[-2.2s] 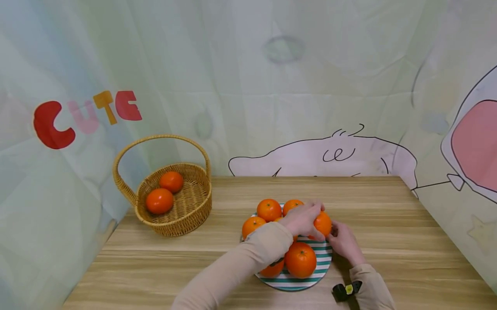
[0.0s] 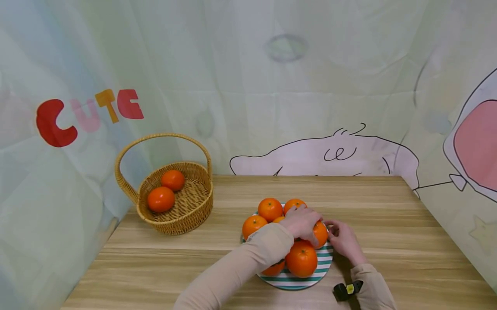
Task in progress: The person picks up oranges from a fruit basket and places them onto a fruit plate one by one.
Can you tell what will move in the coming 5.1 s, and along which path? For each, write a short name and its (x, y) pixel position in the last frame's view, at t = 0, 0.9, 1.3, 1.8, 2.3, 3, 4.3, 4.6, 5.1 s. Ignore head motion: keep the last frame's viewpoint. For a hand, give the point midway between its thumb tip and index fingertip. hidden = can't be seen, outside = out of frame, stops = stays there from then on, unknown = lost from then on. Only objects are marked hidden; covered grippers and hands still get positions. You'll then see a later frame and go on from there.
orange: (161, 199) (161, 199) (161, 199) (161, 199) (161, 199) (161, 198) (178, 191) (188, 187) (209, 188)
left hand: (310, 232) (240, 188) (167, 184) (165, 190) (166, 191) (168, 195) (176, 187) (187, 183) (206, 185)

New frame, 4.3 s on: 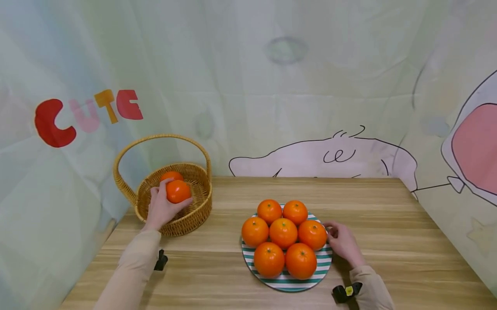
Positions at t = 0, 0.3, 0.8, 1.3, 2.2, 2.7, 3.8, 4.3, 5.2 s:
orange: (178, 192) (188, 189) (209, 190) (222, 194) (248, 197) (258, 193) (283, 201) stops
left hand: (175, 188) (186, 184) (206, 186) (215, 183) (242, 188) (250, 183) (277, 197) stops

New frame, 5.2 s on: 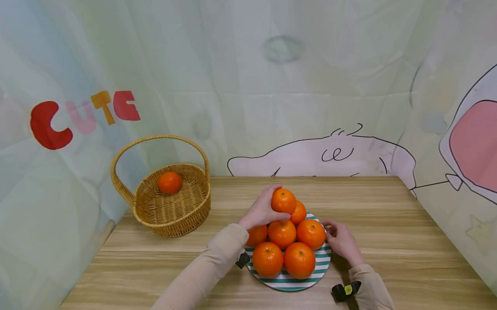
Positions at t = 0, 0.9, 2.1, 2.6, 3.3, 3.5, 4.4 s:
left hand: (277, 198) (276, 199) (169, 172) (166, 177) (168, 183) stops

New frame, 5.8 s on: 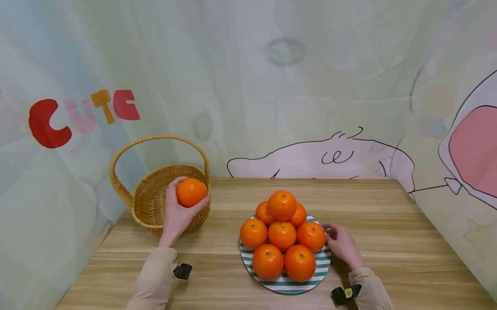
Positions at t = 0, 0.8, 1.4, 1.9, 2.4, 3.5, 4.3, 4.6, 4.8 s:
orange: (192, 193) (220, 201) (242, 211) (257, 219) (266, 223) (279, 234) (283, 235) stops
left hand: (189, 188) (214, 198) (238, 207) (252, 214) (261, 219) (275, 228) (279, 229) stops

